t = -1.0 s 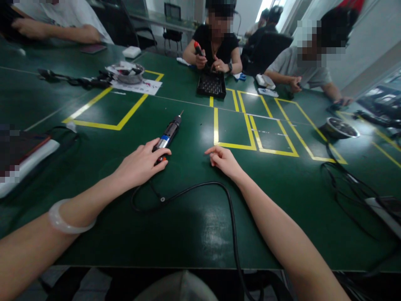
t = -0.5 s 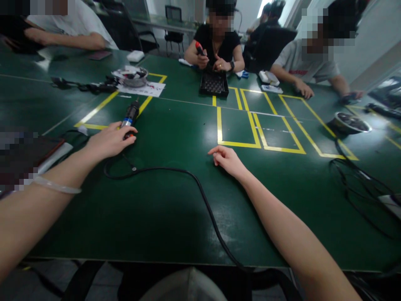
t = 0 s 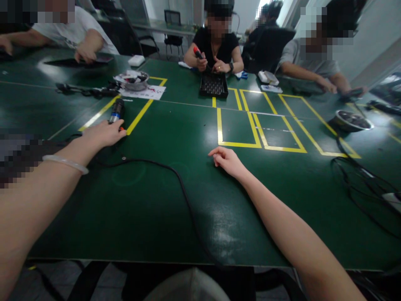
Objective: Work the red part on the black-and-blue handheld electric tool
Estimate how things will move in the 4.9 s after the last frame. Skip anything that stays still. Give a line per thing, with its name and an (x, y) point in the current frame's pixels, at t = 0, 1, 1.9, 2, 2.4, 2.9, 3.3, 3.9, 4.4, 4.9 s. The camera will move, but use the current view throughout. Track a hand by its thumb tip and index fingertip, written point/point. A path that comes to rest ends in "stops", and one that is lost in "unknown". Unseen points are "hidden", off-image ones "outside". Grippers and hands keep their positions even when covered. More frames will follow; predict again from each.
black-and-blue corded electric screwdriver: (115, 117) (152, 134) (194, 146) (194, 146) (194, 145) (194, 145) (194, 145) (194, 146) (193, 145) (175, 136)
left hand: (128, 131)/(122, 120) (163, 148)/(159, 139) (202, 168)/(201, 151) (200, 169)/(200, 151) (201, 169)/(202, 151) (200, 169)/(201, 152) (199, 169)/(200, 153) (200, 169)/(200, 155) (199, 165)/(198, 155) (182, 154)/(180, 146)
right hand: (214, 157)/(209, 157) (211, 154)/(208, 154) (207, 164)/(203, 160) (207, 163)/(204, 161) (200, 161)/(204, 162) (201, 160)/(204, 161) (200, 162)/(203, 163) (204, 163)/(201, 159) (206, 162)/(202, 159) (215, 150)/(217, 157)

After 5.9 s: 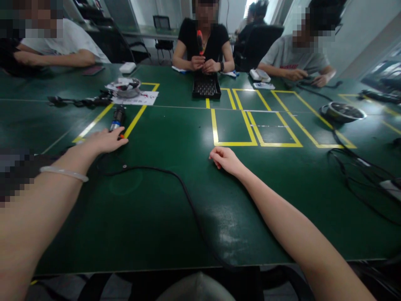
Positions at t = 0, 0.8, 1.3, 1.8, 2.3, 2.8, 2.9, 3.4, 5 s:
black-and-blue corded electric screwdriver: (117, 125) (123, 128) (172, 145) (185, 150) (186, 150) (185, 150) (186, 150) (185, 150) hidden
left hand: (131, 139)/(124, 128) (140, 139)/(132, 132) (185, 160)/(179, 152) (198, 169)/(193, 158) (197, 171)/(194, 157) (196, 170)/(194, 158) stops
right hand: (211, 155)/(212, 160) (210, 155)/(211, 160) (200, 161)/(201, 161) (196, 168)/(198, 165) (196, 165)/(199, 162) (194, 167)/(197, 166) (194, 167)/(197, 165) (198, 165)/(193, 166) (202, 161)/(200, 161)

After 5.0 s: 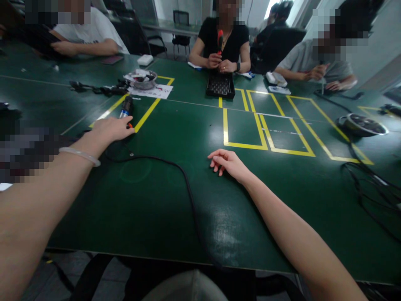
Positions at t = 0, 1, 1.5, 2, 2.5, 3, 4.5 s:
black-and-blue corded electric screwdriver: hidden (197, 146) (197, 146) (197, 146) (199, 146) (199, 146) (119, 115)
right hand: (211, 159)/(209, 159) (205, 162)/(206, 161) (210, 162)/(212, 160) (206, 163)/(209, 163) (206, 164)/(209, 162) (205, 163)/(208, 164) (219, 153)/(217, 155)

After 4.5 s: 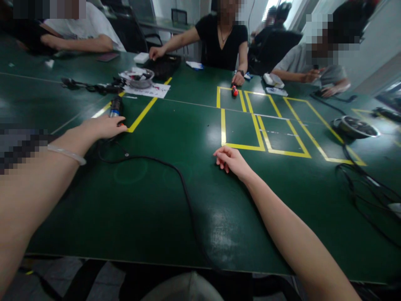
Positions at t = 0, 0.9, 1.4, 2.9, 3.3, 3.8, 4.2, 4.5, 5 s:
black-and-blue corded electric screwdriver: (115, 114) (146, 127) (197, 143) stops
left hand: (130, 127)/(123, 118) (156, 140)/(154, 134) (204, 161)/(202, 151) (203, 167)/(204, 151) (204, 167)/(204, 151) (204, 166)/(204, 152) (205, 166)/(203, 154) stops
right hand: (217, 154)/(215, 156) (213, 154)/(211, 156) (203, 161)/(206, 159) (206, 162)/(207, 161) (204, 163)/(206, 163) (204, 163)/(206, 163) stops

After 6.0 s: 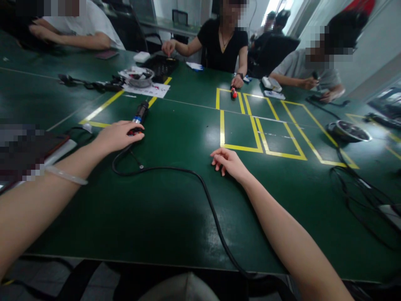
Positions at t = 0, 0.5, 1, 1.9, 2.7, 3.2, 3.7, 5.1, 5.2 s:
black-and-blue corded electric screwdriver: (137, 121) (117, 113) (117, 112) (193, 146) (197, 146) (197, 146) (198, 146) (181, 140) (173, 137)
left hand: (143, 135)/(142, 129) (136, 125)/(126, 118) (134, 126)/(125, 120) (202, 165)/(198, 156) (203, 170)/(203, 151) (202, 171)/(204, 152) (201, 171)/(204, 153) (187, 159)/(185, 152) (180, 156)/(178, 149)
right hand: (214, 157)/(212, 157) (213, 157)/(211, 158) (213, 158)/(211, 159) (202, 163)/(204, 161) (202, 167)/(203, 165) (201, 164)/(204, 165) (201, 165)/(204, 165) (215, 154)/(214, 155) (214, 154)/(214, 155)

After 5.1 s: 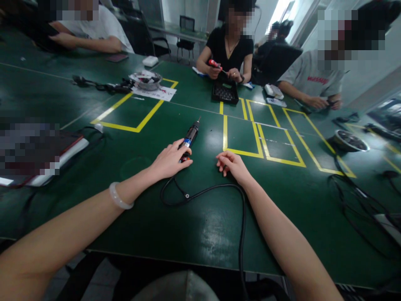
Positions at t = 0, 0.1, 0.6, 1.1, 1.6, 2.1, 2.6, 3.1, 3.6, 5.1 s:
black-and-blue corded electric screwdriver: (187, 143) (180, 140) (142, 121) (125, 112) (127, 114) (160, 136) (199, 153) stops
left hand: (192, 161)/(190, 155) (185, 158)/(183, 151) (148, 134)/(144, 129) (137, 126)/(130, 121) (136, 126)/(131, 122) (169, 153)/(166, 147) (208, 173)/(202, 166) (206, 177)/(207, 161) (205, 179)/(205, 163) (205, 178)/(205, 165)
right hand: (218, 157)/(218, 159) (218, 158)/(217, 159) (218, 158)/(217, 159) (218, 159)/(216, 161) (216, 159)/(215, 161) (217, 157)/(215, 160) (202, 170)/(205, 171) (200, 172)/(206, 173) (205, 169)/(208, 169) (202, 171)/(207, 173)

